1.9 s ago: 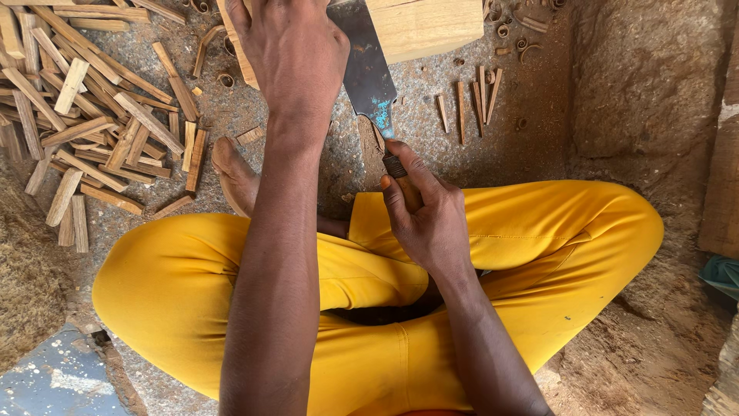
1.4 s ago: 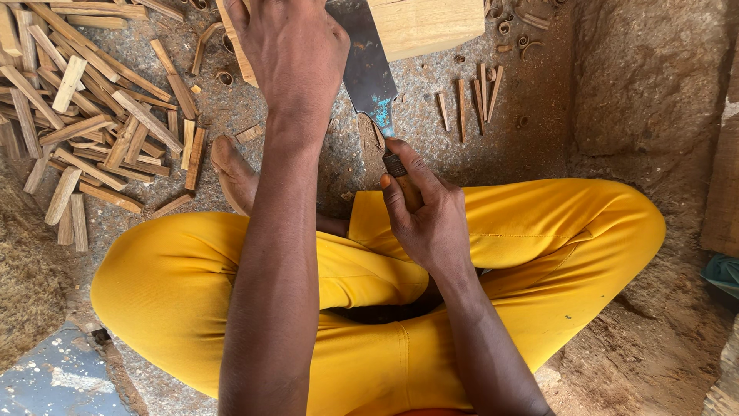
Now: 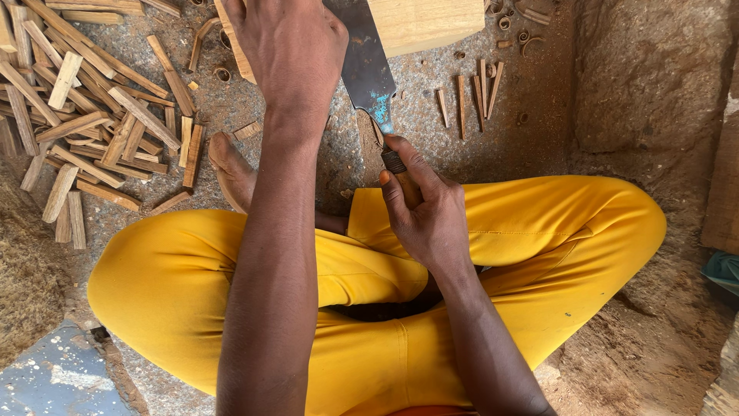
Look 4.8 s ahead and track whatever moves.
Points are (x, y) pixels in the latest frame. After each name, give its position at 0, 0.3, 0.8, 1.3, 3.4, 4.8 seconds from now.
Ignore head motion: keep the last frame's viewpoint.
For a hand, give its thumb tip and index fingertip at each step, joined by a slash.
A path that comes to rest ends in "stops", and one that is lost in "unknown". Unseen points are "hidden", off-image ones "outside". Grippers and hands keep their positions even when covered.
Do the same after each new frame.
wide chisel with wooden handle: (381, 116) (383, 116) (398, 110) (388, 107) stops
left hand: (311, 7)/outside (313, 4)/(311, 2) (317, 10)/outside outside (311, 4)/outside outside
right hand: (384, 177)/(393, 137) (386, 175)/(393, 136) (408, 161)/(412, 126) (396, 166)/(399, 129) stops

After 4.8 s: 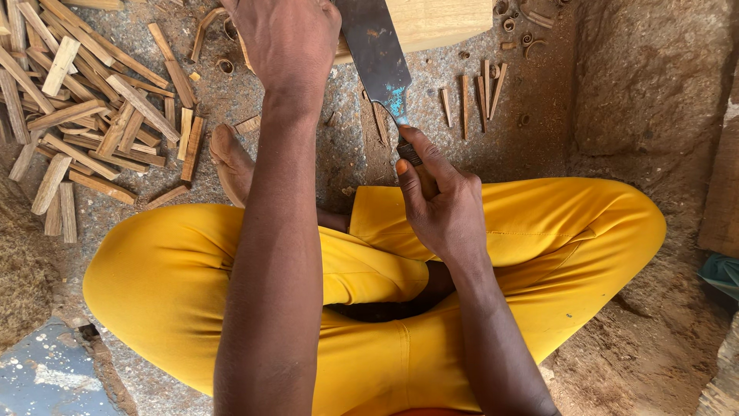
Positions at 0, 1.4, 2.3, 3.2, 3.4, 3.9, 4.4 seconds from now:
wide chisel with wooden handle: (396, 107) (391, 100) (371, 49) (413, 104) (415, 103) (394, 104) (375, 76)
left hand: outside outside/(314, 8) (348, 10)/(356, 2) unknown
right hand: (399, 167)/(407, 129) (393, 155)/(397, 117) (364, 93)/(371, 57) (412, 164)/(420, 128) (408, 164)/(421, 124) (396, 165)/(405, 125) (383, 139)/(386, 96)

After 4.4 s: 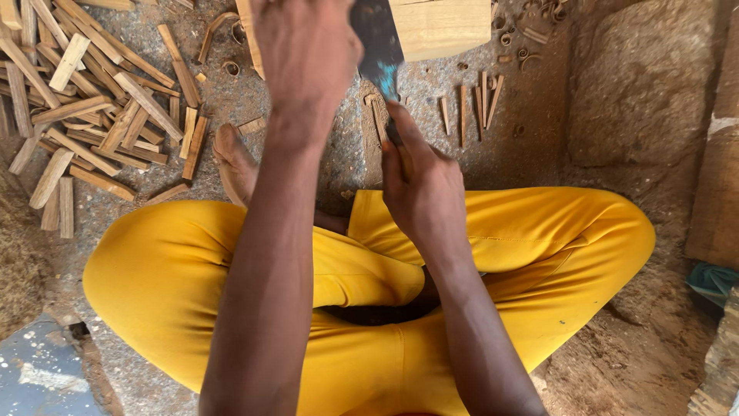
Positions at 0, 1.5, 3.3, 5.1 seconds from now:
wide chisel with wooden handle: (387, 83) (441, 109) (408, 110) (364, 27)
left hand: (336, 11)/outside (338, 1)/outside outside (319, 4)/outside
right hand: (392, 144)/(396, 103) (432, 163)/(448, 129) (402, 170)/(417, 131) (363, 94)/(373, 50)

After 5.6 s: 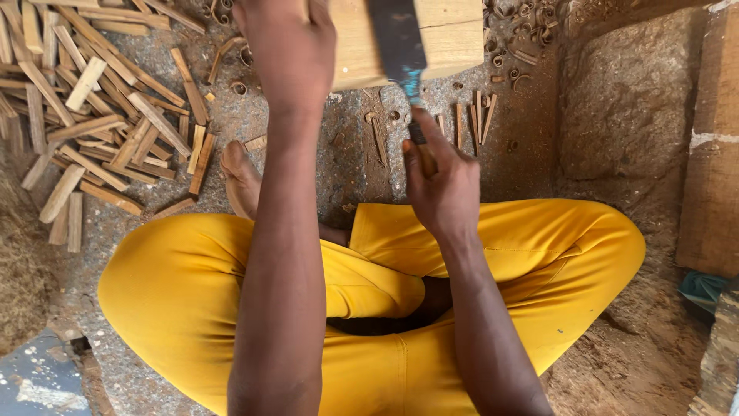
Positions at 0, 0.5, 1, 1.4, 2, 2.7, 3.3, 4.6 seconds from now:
wide chisel with wooden handle: (411, 87) (437, 39) (405, 71) (458, 40) (553, 84) (597, 85) (589, 87) (413, 95)
thin tapered dark wooden peg: hidden hidden hidden hidden (364, 35) (490, 144) stops
right hand: (407, 142)/(415, 112) (465, 87)/(473, 45) (424, 132)/(430, 91) (462, 98)/(474, 63) (548, 136)/(552, 108) (583, 136)/(587, 104) (573, 136)/(581, 106) (402, 159)/(423, 120)

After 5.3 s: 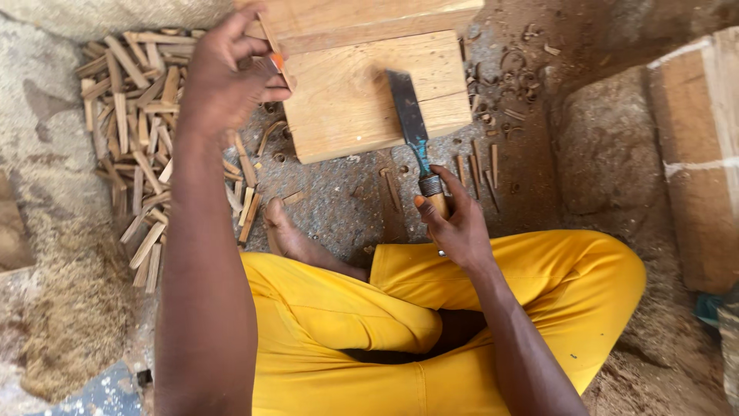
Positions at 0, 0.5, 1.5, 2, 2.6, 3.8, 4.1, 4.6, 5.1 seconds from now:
wide chisel with wooden handle: (419, 149) (436, 149) (440, 147) (439, 149) (443, 151) (433, 163) (420, 169) (409, 172) (406, 170)
short brown wooden stick: (275, 52) (356, 49) (375, 68) (382, 60) (379, 57) (369, 72) (370, 72) (372, 77) (374, 79)
left hand: (279, 59)/(265, 3) (352, 48)/(353, 16) (370, 103)/(371, 89) (384, 101)/(385, 80) (385, 96)/(390, 77) (358, 99)/(369, 81) (346, 103)/(370, 81) (357, 102)/(373, 83) (356, 99)/(371, 82)
right hand: (415, 201)/(432, 168) (431, 198)/(444, 166) (434, 195)/(449, 164) (434, 195)/(451, 165) (437, 196)/(453, 166) (431, 214)/(442, 177) (422, 219)/(430, 184) (413, 226)/(421, 187) (410, 224)/(418, 185)

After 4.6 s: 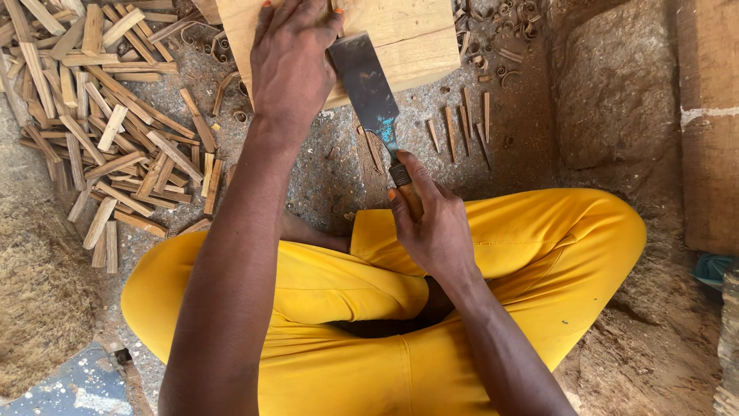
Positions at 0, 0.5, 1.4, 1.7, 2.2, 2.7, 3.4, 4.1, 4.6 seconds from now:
wide chisel with wooden handle: (387, 133) (383, 131) (383, 133) (378, 133) (381, 132) (377, 130) (368, 96) (365, 69) (390, 128)
left hand: (321, 46)/(338, 20) (319, 43)/(336, 19) (324, 50)/(340, 19) (322, 50)/(336, 15) (321, 45)/(336, 14) (326, 50)/(333, 24) (356, 77)/(367, 45) (310, 65)/(323, 9) (314, 43)/(330, 21)
right hand: (394, 196)/(402, 151) (391, 194)/(397, 149) (391, 194)/(395, 148) (387, 194)/(392, 151) (389, 190)/(395, 148) (383, 188)/(389, 143) (361, 158)/(370, 113) (374, 128)/(378, 93) (389, 186)/(399, 149)

